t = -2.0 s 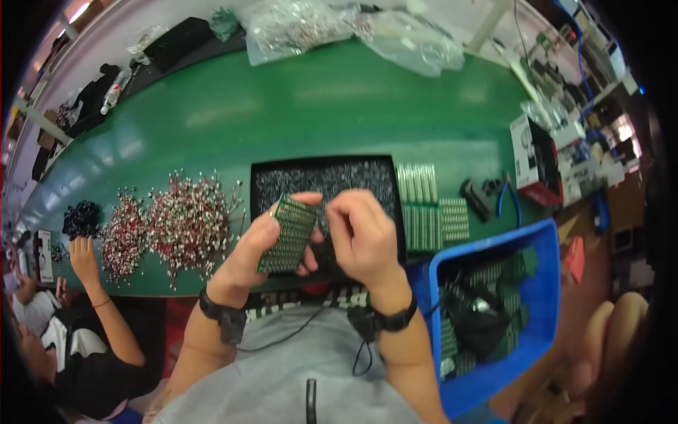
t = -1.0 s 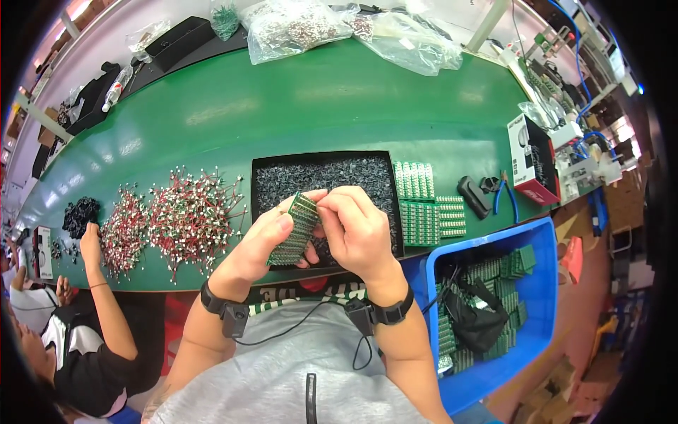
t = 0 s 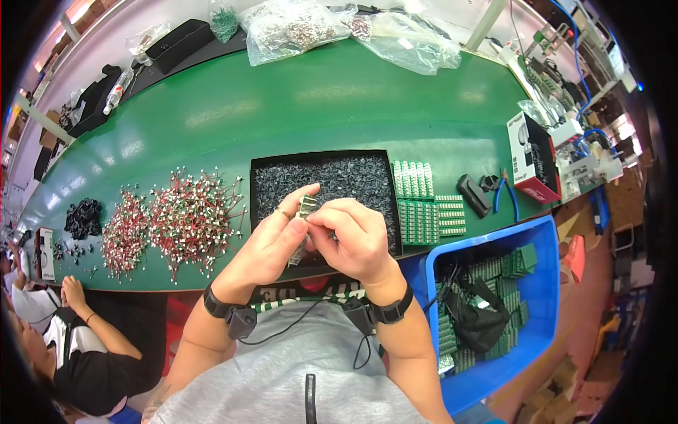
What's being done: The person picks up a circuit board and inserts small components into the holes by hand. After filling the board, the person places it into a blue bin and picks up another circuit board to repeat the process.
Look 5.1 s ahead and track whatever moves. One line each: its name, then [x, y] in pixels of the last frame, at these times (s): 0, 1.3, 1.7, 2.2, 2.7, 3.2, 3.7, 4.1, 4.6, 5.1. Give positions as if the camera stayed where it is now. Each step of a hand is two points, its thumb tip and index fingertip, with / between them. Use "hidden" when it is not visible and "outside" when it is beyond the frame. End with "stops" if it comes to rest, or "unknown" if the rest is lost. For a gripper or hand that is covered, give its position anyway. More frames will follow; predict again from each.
green circuit board: [303, 218] [298, 227] [298, 220] [299, 224] [296, 224] [296, 228] [293, 228] [292, 228] [288, 227] [283, 228]
left hand: [305, 218]/[316, 190] [295, 225]/[312, 184] [301, 233]/[304, 176] [299, 241]/[306, 181] [290, 235]/[305, 181] [292, 236]/[302, 177] [285, 236]/[303, 180] [286, 235]/[304, 180] [275, 229]/[299, 180] [265, 230]/[288, 181]
right hand: [310, 222]/[317, 218] [317, 227]/[312, 223] [318, 228]/[311, 222] [325, 231]/[309, 227] [322, 224]/[313, 217] [321, 227]/[310, 219] [322, 221]/[310, 211] [321, 220]/[310, 215] [315, 219]/[313, 211] [315, 218]/[306, 208]

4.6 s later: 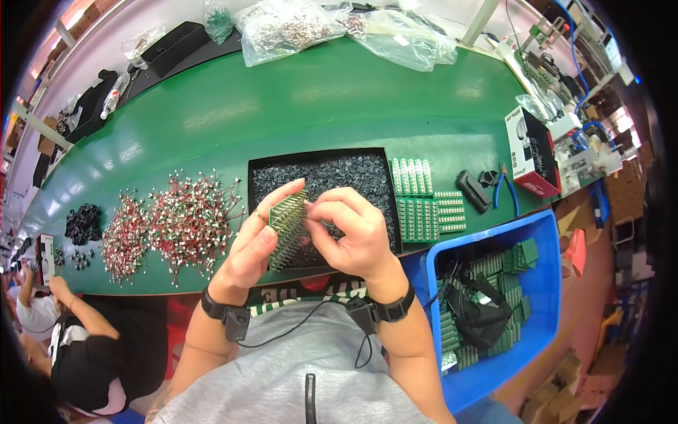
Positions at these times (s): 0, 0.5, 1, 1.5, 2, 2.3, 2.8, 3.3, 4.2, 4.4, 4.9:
left hand: [274, 230]/[297, 180] [264, 231]/[286, 182] [266, 231]/[295, 186] [256, 229]/[293, 186] [259, 233]/[293, 186] [265, 238]/[295, 189] [266, 236]/[297, 187] [267, 235]/[296, 186] [273, 234]/[296, 185] [275, 235]/[300, 186] [279, 236]/[300, 187]
right hand: [314, 219]/[312, 211] [313, 218]/[304, 208] [328, 219]/[317, 215] [322, 222]/[311, 218] [320, 225]/[314, 219] [319, 225]/[313, 220] [319, 225]/[314, 223] [319, 225]/[310, 219] [313, 230]/[306, 221] stops

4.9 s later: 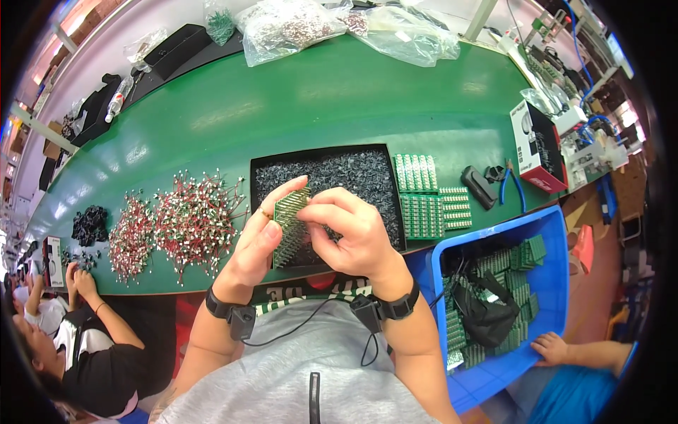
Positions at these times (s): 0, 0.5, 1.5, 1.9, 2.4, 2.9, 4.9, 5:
left hand: [279, 225]/[301, 177] [286, 229]/[301, 176] [262, 221]/[292, 173] [269, 229]/[294, 177] [270, 239]/[288, 173] [263, 234]/[284, 170] [273, 236]/[293, 175] [273, 236]/[293, 175]

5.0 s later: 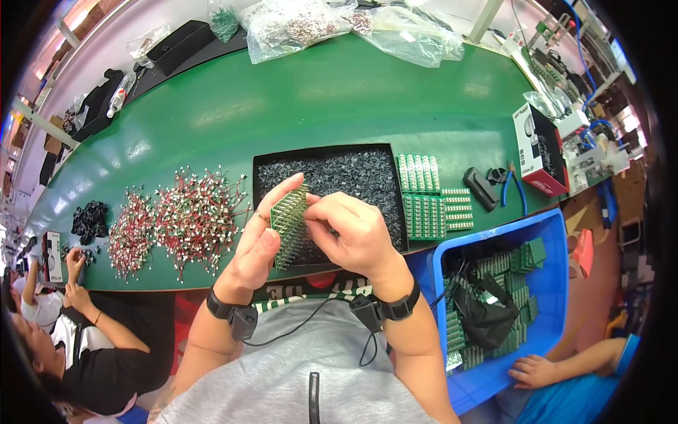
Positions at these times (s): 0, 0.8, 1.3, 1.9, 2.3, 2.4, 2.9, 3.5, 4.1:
left hand: [275, 234]/[295, 173] [278, 224]/[300, 173] [286, 221]/[306, 173] [285, 210]/[308, 175] [288, 213]/[313, 177] [289, 211]/[314, 175] [278, 206]/[312, 179] [272, 199]/[305, 172] [264, 197]/[301, 171]

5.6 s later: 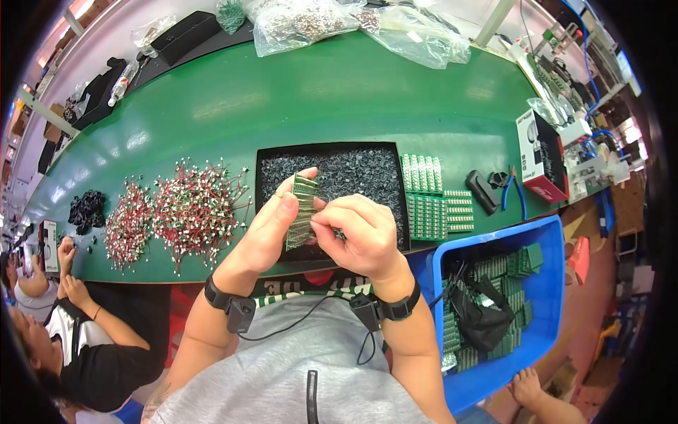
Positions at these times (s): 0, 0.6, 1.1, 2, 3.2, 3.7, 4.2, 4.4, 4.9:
left hand: [295, 194]/[315, 169] [294, 197]/[320, 176] [295, 194]/[322, 179] [296, 193]/[316, 169] [286, 190]/[318, 175] [289, 191]/[313, 170] [266, 183]/[307, 168] [273, 183]/[309, 168] [261, 179]/[304, 164]

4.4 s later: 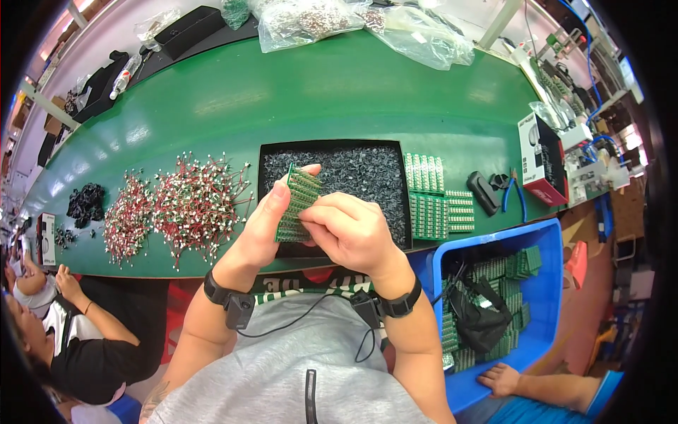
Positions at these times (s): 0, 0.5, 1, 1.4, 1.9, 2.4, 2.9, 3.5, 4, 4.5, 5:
left hand: [278, 179]/[312, 165] [266, 174]/[308, 161] [262, 172]/[308, 162] [261, 171]/[308, 161] [259, 171]/[307, 161] [254, 169]/[303, 157] [254, 168]/[302, 156] [256, 170]/[303, 158] [256, 169]/[302, 157] [261, 171]/[307, 160] [284, 176]/[317, 165]

